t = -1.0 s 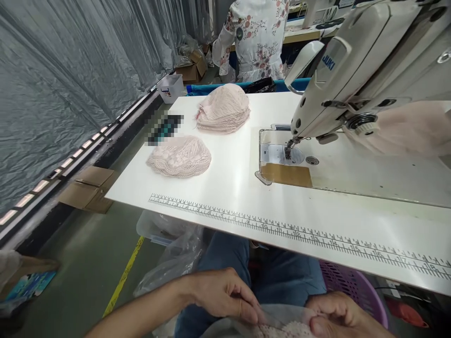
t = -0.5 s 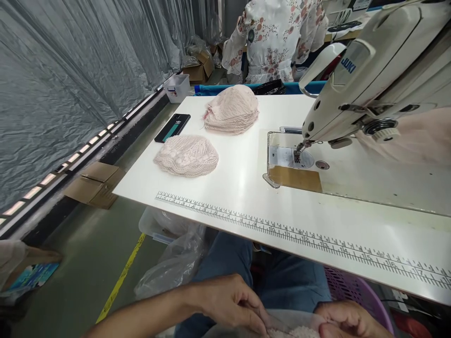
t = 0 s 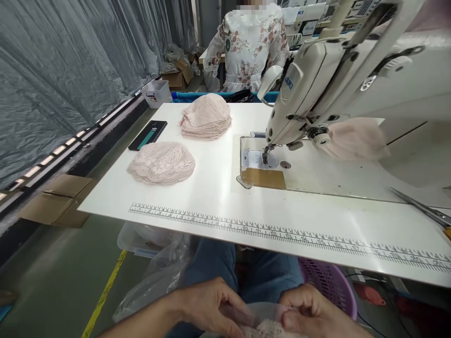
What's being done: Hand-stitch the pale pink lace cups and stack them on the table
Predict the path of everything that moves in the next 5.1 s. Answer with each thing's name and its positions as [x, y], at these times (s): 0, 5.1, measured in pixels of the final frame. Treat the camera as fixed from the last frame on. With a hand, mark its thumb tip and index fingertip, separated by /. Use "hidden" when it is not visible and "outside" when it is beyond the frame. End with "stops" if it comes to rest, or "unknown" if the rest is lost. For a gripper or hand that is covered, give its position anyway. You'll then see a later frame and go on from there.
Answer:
pale pink lace cup: [262, 325] [186, 167]
left hand: outside/[258, 329] [165, 155]/[178, 147]
right hand: [281, 322]/outside [196, 102]/[203, 122]

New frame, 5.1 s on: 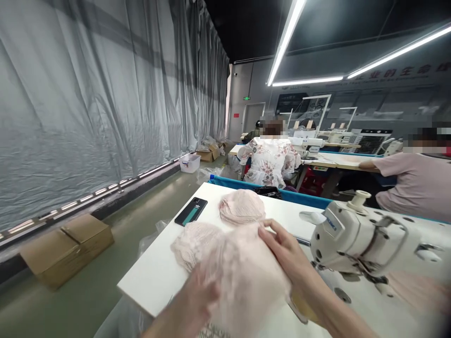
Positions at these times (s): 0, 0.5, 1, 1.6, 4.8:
pale pink lace cup: [243, 277] [246, 211] stops
pale pink lace piece: [195, 244] [195, 244] [195, 244] [207, 254] [276, 302]
left hand: [230, 260]/[234, 249] [242, 204]/[238, 195] [234, 227]/[238, 217] [217, 237]/[215, 238] unknown
right hand: [259, 221]/[258, 231] [256, 192]/[257, 190] [252, 219]/[249, 220] [232, 267]/[230, 256] unknown

